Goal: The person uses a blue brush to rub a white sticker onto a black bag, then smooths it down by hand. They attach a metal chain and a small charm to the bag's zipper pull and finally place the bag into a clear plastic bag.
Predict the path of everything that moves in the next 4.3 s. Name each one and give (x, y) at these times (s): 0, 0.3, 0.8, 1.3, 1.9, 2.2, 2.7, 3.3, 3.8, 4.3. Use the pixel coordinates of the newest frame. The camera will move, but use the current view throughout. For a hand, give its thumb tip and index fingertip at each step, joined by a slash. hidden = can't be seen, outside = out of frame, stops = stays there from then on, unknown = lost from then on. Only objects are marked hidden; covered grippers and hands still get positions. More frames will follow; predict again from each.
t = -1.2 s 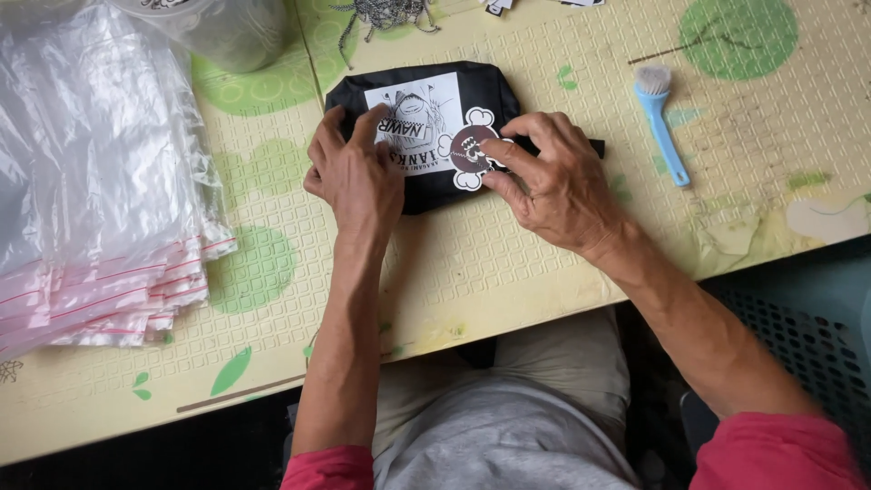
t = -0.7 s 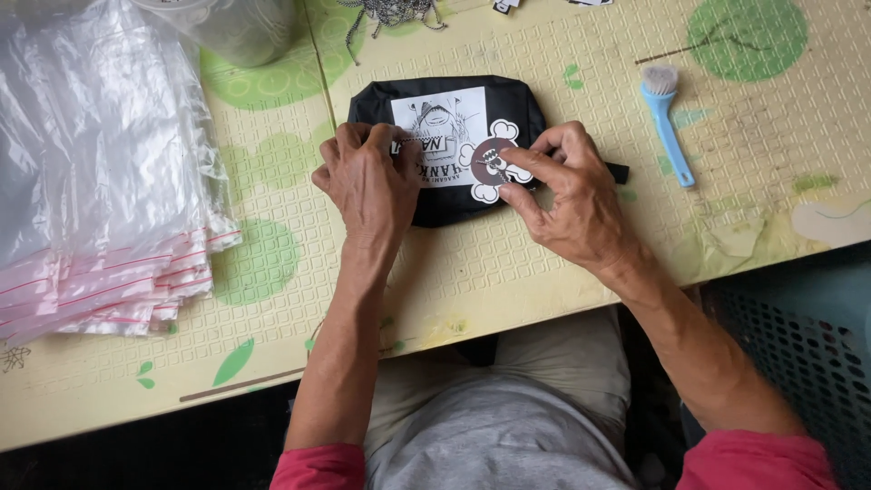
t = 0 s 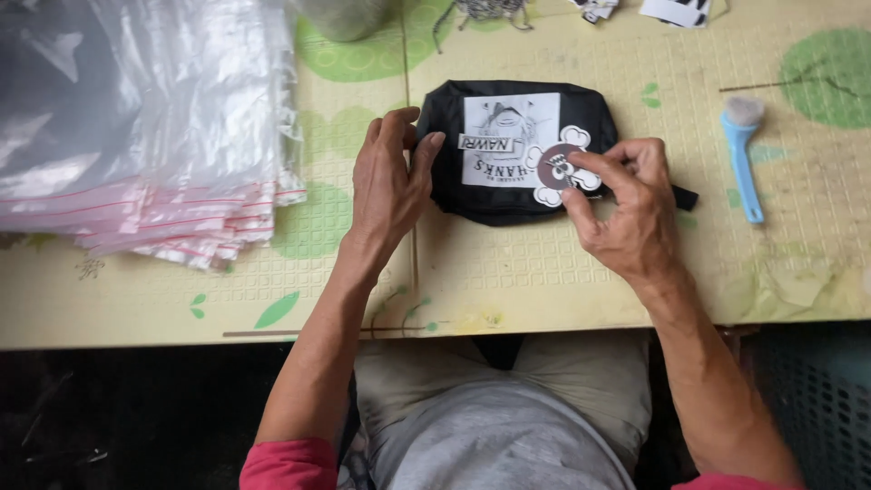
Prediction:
black zipper pouch: (517, 151) (517, 151) (517, 151) (517, 151) (517, 151) (517, 151) (517, 151) (517, 151) (558, 150) (572, 144)
clear plastic zip bag: hidden hidden (110, 118) (111, 114) (308, 142) (327, 146) (341, 143) (357, 126) (373, 118) (385, 120)
skull and crossbones sticker: (562, 166) (545, 173) (546, 172) (556, 172) (602, 189) (600, 187) (600, 187) (600, 187) (621, 184) (648, 180)
white printed thank-you card: (510, 140) (510, 140) (510, 140) (510, 140) (510, 140) (510, 140) (510, 140) (510, 140) (557, 145) (574, 139)
small NAWRI label sticker: (491, 144) (491, 144) (491, 144) (491, 144) (491, 144) (491, 144) hidden hidden (537, 148) (584, 138)
left hand: (436, 132)/(414, 113) (271, 144)/(251, 130) (99, 162)/(76, 153) (108, 144)/(95, 152) (358, 130)/(358, 146) (377, 136)/(375, 156) (385, 129)/(367, 143) (384, 160)/(395, 138) (436, 146)/(431, 118) (480, 159)/(486, 110)
right hand: (565, 190)/(572, 156) (554, 196)/(557, 164) (556, 196)/(561, 163) (563, 198)/(570, 162) (610, 219)/(619, 181) (586, 172)/(600, 155) (443, 134)/(461, 102) (461, 116)/(480, 86) (521, 201)/(519, 183) (549, 202)/(533, 192)

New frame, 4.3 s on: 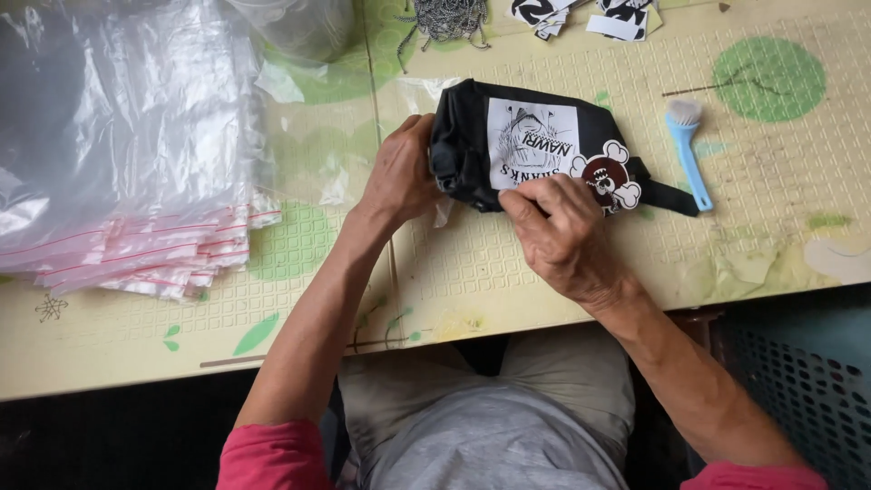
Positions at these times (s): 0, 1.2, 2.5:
black zipper pouch: (531, 147) (517, 148) (449, 148)
clear plastic zip bag: (357, 139) (344, 135) (337, 139)
skull and crossbones sticker: (604, 178) (573, 171) (498, 175)
white printed thank-you card: (533, 143) (507, 140) (444, 135)
small NAWRI label sticker: (543, 143) (519, 140) (462, 137)
left hand: (451, 171)/(452, 124) (445, 151)/(446, 132) (444, 142)/(447, 129)
right hand: (518, 205)/(502, 198) (481, 192)/(453, 195) (508, 154)/(543, 119)

